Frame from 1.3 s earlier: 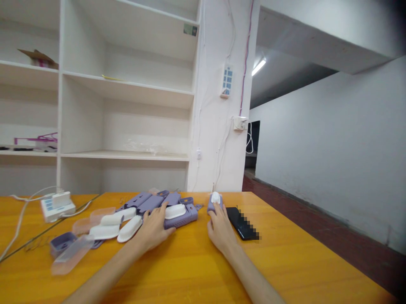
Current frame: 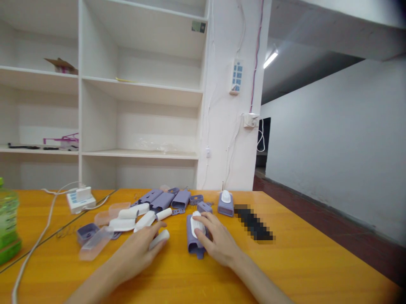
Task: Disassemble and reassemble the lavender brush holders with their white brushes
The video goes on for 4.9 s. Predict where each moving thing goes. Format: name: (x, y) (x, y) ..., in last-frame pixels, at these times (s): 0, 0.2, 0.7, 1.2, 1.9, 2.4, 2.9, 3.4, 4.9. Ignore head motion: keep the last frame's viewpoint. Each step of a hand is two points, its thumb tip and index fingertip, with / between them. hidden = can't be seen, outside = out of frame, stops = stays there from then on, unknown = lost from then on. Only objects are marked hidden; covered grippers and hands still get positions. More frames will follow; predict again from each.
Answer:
lavender holder with white brush: (196, 234) (197, 232) (195, 242) (193, 247) (191, 250) (190, 255) (192, 246) (192, 245) (187, 249)
small white roller: (160, 239) (170, 245) (164, 235) (173, 248) (175, 251) (178, 252) (178, 246) (179, 245) (174, 244)
left hand: (166, 238)/(169, 229) (174, 247)/(179, 234) (171, 233)/(171, 229) (179, 233)/(173, 238) (182, 235)/(174, 244) (187, 241)/(179, 246) (184, 238)/(183, 236) (185, 238)/(186, 233) (183, 237)/(173, 248)
right hand: (198, 231)/(193, 219) (201, 227)/(195, 220) (208, 240)/(197, 235) (186, 276)/(189, 237) (182, 277)/(186, 240) (183, 286)/(187, 244) (187, 266)/(190, 236) (188, 260)/(189, 230) (181, 266)/(186, 233)

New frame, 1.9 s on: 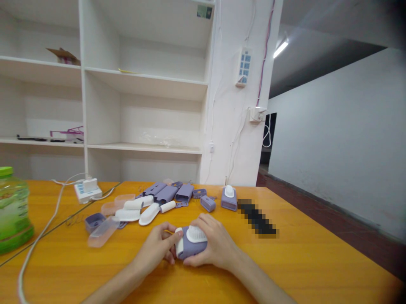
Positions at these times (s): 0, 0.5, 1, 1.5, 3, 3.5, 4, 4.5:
left hand: (186, 227)/(178, 235) (192, 233)/(184, 237) (189, 229)/(188, 228) (190, 230)/(191, 226) (187, 229)/(178, 239) (184, 233)/(183, 238) (183, 228)/(185, 223) (182, 227)/(188, 224)
right hand: (186, 266)/(190, 232) (187, 275)/(191, 236) (191, 257)/(194, 228) (192, 251)/(193, 222) (185, 256)/(190, 225) (186, 255)/(190, 228) (178, 256)/(189, 224) (184, 248)/(188, 223)

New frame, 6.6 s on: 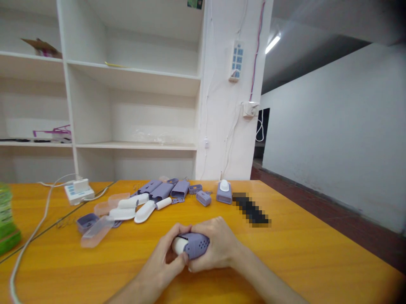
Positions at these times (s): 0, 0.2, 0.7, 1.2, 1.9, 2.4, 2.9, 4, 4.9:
lavender holder with white brush: (197, 245) (197, 245) (197, 245) (205, 221) (209, 213) (207, 215) (201, 223) (204, 244) (204, 248)
small white roller: (180, 246) (180, 245) (180, 244) (193, 216) (198, 208) (196, 211) (190, 219) (185, 221) (185, 223)
translucent plastic cover: (97, 231) (97, 231) (97, 231) (97, 231) (97, 231) (114, 219) (128, 208) (183, 218) (183, 220)
left hand: (188, 252)/(191, 231) (184, 249)/(190, 229) (184, 249)/(191, 229) (181, 243)/(185, 242) (163, 215)/(165, 219) unknown
right hand: (189, 265)/(193, 245) (186, 262)/(192, 246) (188, 265)/(191, 243) (197, 227)/(201, 217) (201, 217)/(208, 211) (199, 220)/(207, 214) (194, 230)/(202, 223) (191, 227)/(196, 238) (200, 206)/(196, 236)

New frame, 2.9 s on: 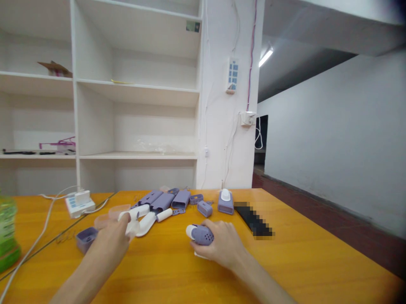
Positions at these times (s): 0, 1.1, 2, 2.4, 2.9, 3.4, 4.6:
lavender holder with white brush: (202, 236) (206, 258) (205, 263) (205, 262) (198, 260) (202, 238) (200, 236)
translucent plastic cover: (129, 221) (183, 231) (184, 234) (184, 233) (188, 227) hidden hidden
lavender end cap with hole: (204, 209) (204, 209) (204, 209) (204, 209) (204, 209) (204, 209) (232, 233)
left hand: (129, 235)/(134, 226) (180, 239)/(183, 228) (184, 245)/(184, 241) (187, 245)/(187, 244) (182, 233)/(186, 225) (148, 220)/(151, 214) unknown
right hand: (195, 243)/(203, 235) (191, 240)/(197, 252) (200, 218)/(197, 250) (199, 216)/(195, 248) (195, 219)/(184, 244) (206, 216)/(207, 216) (229, 219)/(233, 233)

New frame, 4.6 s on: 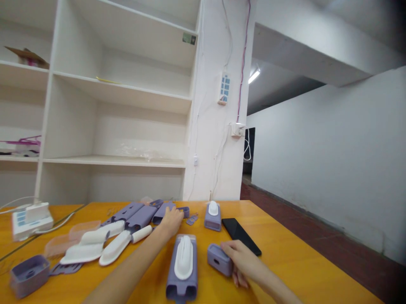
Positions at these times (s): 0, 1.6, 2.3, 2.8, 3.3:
lavender end cap with hole: (219, 259) (198, 284) outside outside outside
right hand: (216, 240)/(220, 258) (201, 253)/(188, 240) (186, 261)/(175, 270) (184, 267)/(172, 275) (182, 280)/(167, 287)

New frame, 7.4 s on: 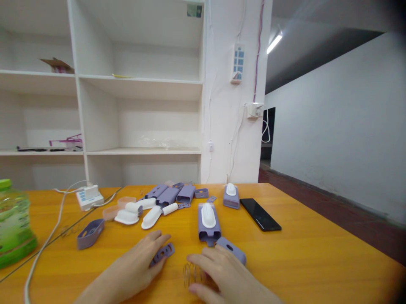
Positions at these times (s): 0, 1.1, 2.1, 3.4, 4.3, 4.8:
metal wire spring: (193, 274) (199, 263) (201, 264) (206, 266) (197, 291) (208, 295)
slotted lavender plate: (162, 253) (187, 258) (190, 263) (190, 259) (186, 256) (187, 258)
left hand: (163, 258)/(172, 239) (186, 253)/(191, 239) (190, 263)/(194, 248) (197, 268)/(203, 254) (187, 262)/(195, 256) (192, 256)/(199, 251)
right hand: (193, 295)/(188, 267) (196, 282)/(193, 256) (197, 274)/(199, 269) (196, 268)/(198, 267) (194, 276)/(184, 264) (190, 268)/(188, 258)

